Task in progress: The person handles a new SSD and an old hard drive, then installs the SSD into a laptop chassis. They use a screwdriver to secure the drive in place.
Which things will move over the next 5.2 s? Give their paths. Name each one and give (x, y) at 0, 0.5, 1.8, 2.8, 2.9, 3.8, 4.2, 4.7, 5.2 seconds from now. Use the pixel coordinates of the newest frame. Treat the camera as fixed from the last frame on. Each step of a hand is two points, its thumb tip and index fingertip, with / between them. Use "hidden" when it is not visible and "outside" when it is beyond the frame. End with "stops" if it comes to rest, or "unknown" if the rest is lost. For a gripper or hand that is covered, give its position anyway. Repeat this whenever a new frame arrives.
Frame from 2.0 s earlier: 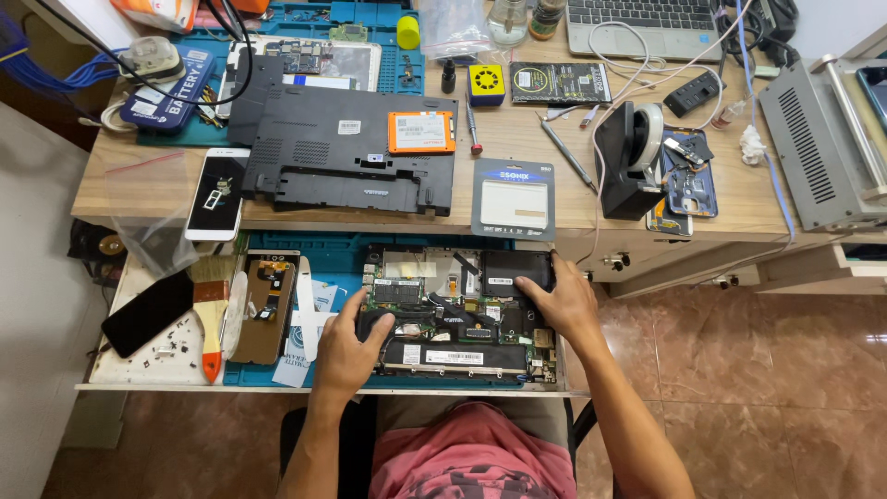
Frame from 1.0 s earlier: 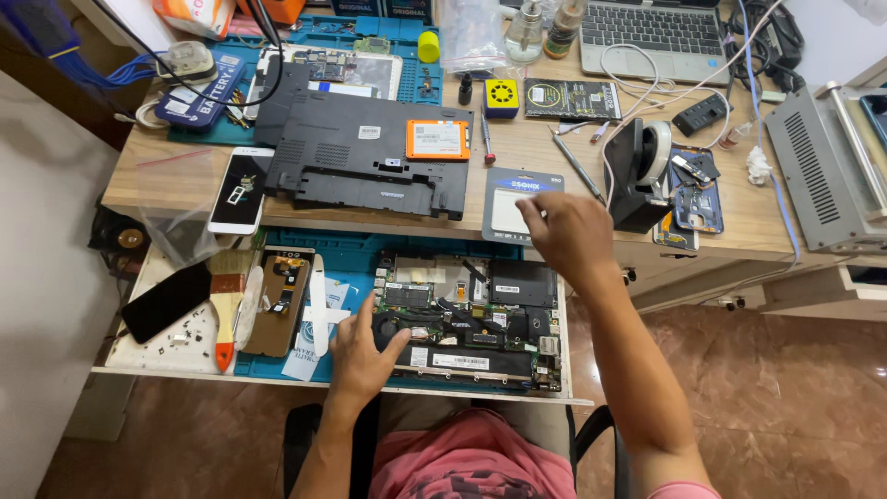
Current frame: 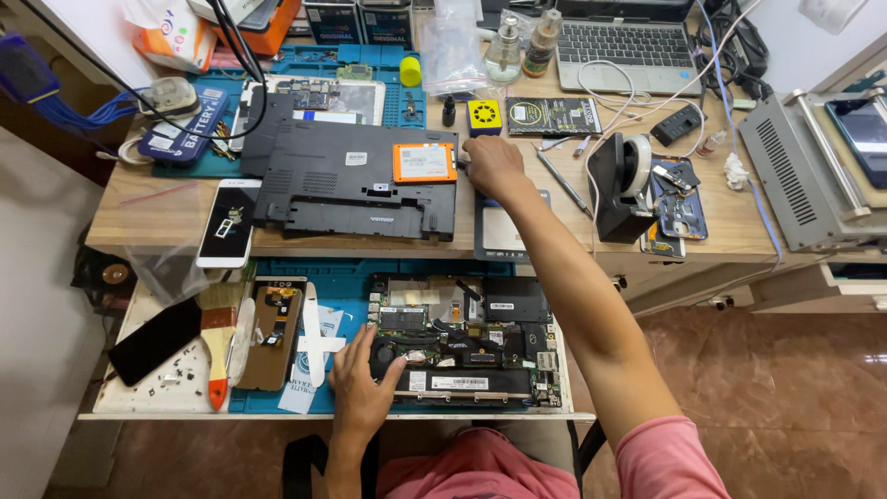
silver precision screwdriver with red cap: (464, 158) (539, 174) (573, 245) (529, 334) (523, 343) (521, 360) (522, 363) (533, 362) (538, 362)
left hand: (401, 360)/(376, 328) (401, 362)/(375, 327) (511, 185)/(513, 175) (491, 307)/(497, 314) (482, 319)/(486, 323) (485, 342)/(492, 345) (485, 348)/(492, 347) (489, 344)/(493, 348) (460, 334)/(489, 343)
right hand: (482, 163)/(476, 165) (544, 177)/(543, 169) (575, 252)/(573, 239) (534, 353)/(541, 343) (531, 360)/(535, 350) (534, 371)/(535, 364) (537, 372)/(537, 363) (537, 367)/(540, 364) (530, 365)/(539, 354)

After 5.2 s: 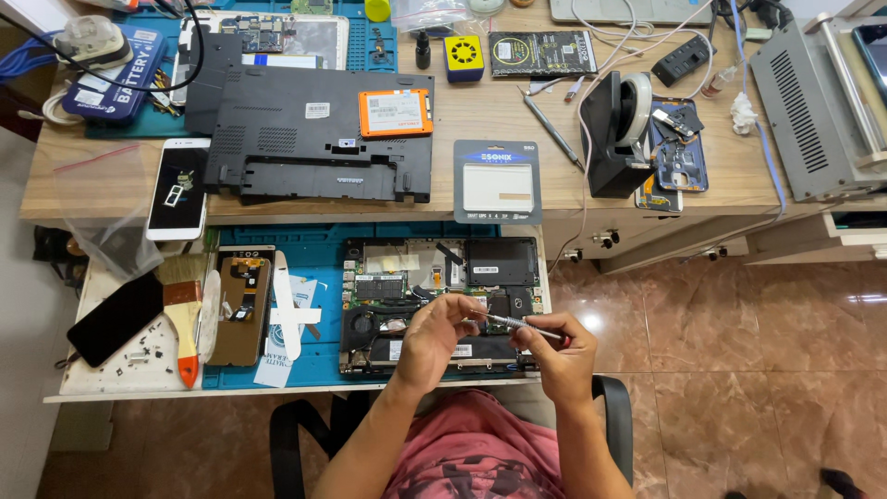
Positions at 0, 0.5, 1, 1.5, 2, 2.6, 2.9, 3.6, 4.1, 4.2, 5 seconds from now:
silver precision screwdriver with red cap: (524, 326) (546, 310) (526, 288) (498, 260) (491, 255) (479, 255) (457, 247) (457, 246) stops
left hand: (439, 300)/(471, 308) (418, 293)/(406, 278) (378, 297)/(363, 279) stops
right hand: (516, 329)/(525, 317) (545, 311)/(555, 302) (527, 295)/(537, 285) (490, 263)/(490, 254) (487, 260)/(486, 251) (482, 259)/(479, 254) (471, 251)/(461, 258) (469, 252)/(467, 254) (472, 257)/(470, 241) stops

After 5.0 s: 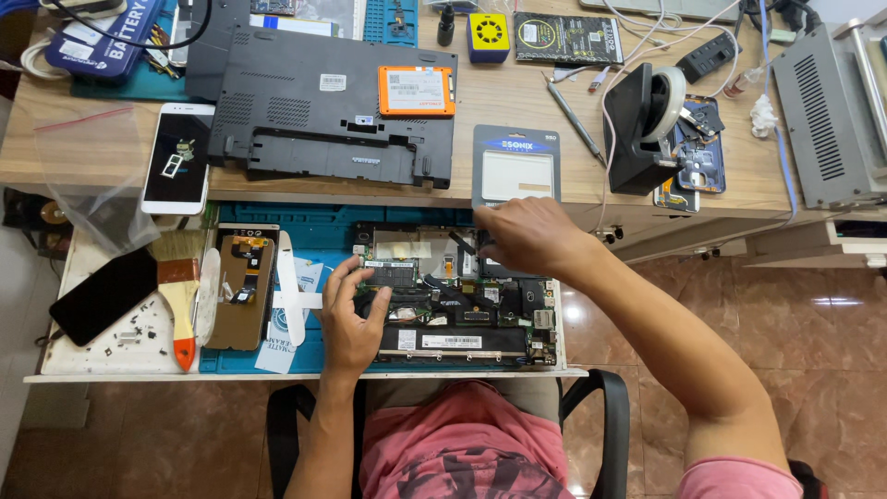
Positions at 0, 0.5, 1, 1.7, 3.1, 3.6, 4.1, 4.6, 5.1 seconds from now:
silver precision screwdriver with red cap: (481, 233) (477, 234) (484, 234) hidden (521, 85) stops
left hand: (385, 288)/(372, 272) (384, 288)/(373, 272) (383, 288)/(373, 273) (387, 288)/(375, 275) (382, 286)/(371, 272) (423, 335)/(376, 272) (406, 313)/(366, 268) (397, 313)/(364, 271) (385, 297)/(363, 263)
right hand: (484, 247)/(492, 235) (481, 251)/(487, 233) (489, 246)/(494, 231) (483, 243)/(498, 244) (509, 287)/(519, 270) (547, 316)/(563, 283) (544, 312)/(561, 274) (539, 315)/(563, 275) (450, 150)/(447, 97)

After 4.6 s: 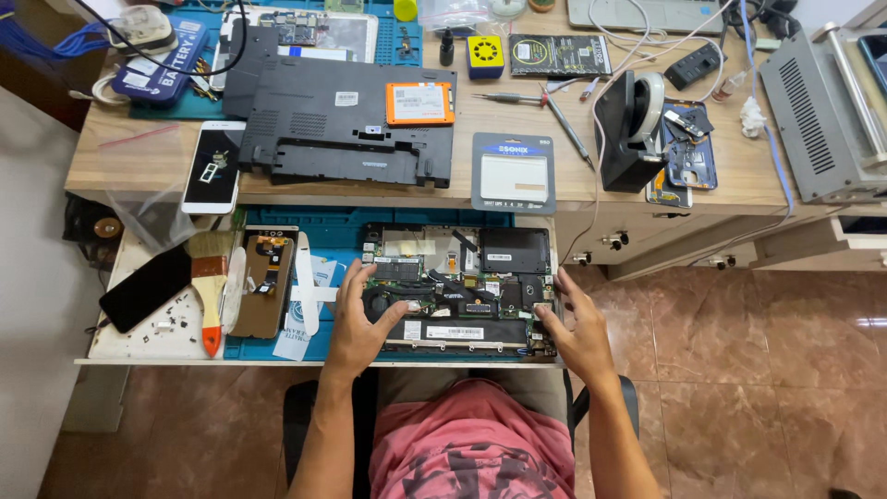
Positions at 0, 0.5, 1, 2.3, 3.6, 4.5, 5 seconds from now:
orange 2.5-inch SSD: (419, 104) (419, 104) (421, 98) (565, 160) (483, 213) (480, 227) (457, 223)
left hand: (403, 301)/(374, 265) (393, 287)/(374, 259) (395, 290)/(380, 265) (522, 205)/(514, 154) (487, 221)/(466, 182) (480, 233)/(462, 216) (461, 226)/(441, 213)
right hand: (540, 308)/(562, 270) (451, 154)/(447, 108) (428, 123)/(412, 73) (600, 139)/(560, 157) (492, 230)/(518, 178) (491, 226)/(501, 189) (481, 197)/(475, 178)

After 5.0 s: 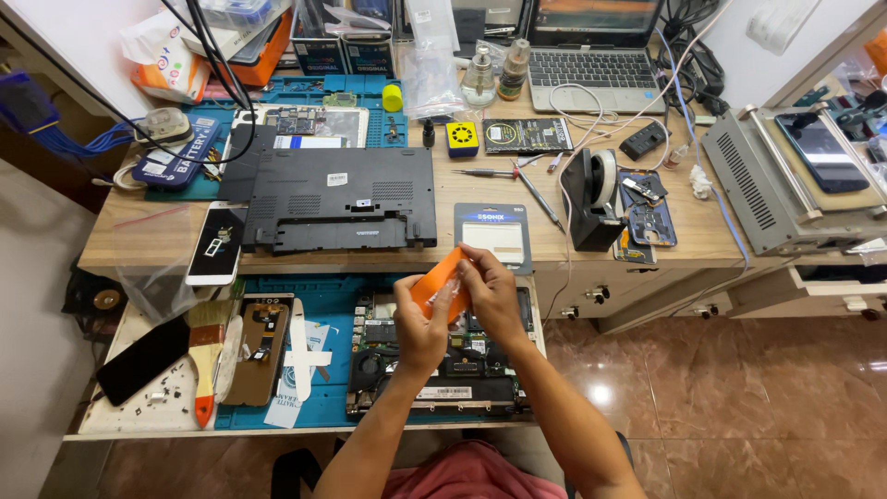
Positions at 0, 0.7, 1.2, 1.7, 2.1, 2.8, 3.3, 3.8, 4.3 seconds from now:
orange 2.5-inch SSD: (442, 286) (266, 355) (252, 364) (261, 371) (261, 367) (270, 370) (271, 372) (257, 367) (248, 366)
left hand: (445, 288)/(427, 277) (249, 357)/(248, 361) (261, 369)/(231, 360) (225, 378)/(241, 354) (268, 383)/(249, 353) (256, 388)/(257, 358) (241, 389)/(253, 361) (227, 386)/(245, 363) (223, 393)/(236, 369)
right hand: (463, 262)/(457, 244) (272, 364)/(265, 315) (259, 347)/(262, 320) (258, 346)/(245, 325) (265, 338)/(252, 321) (267, 341)/(256, 329) (270, 341)/(257, 329) (273, 344)/(263, 312) (262, 357)/(267, 327)

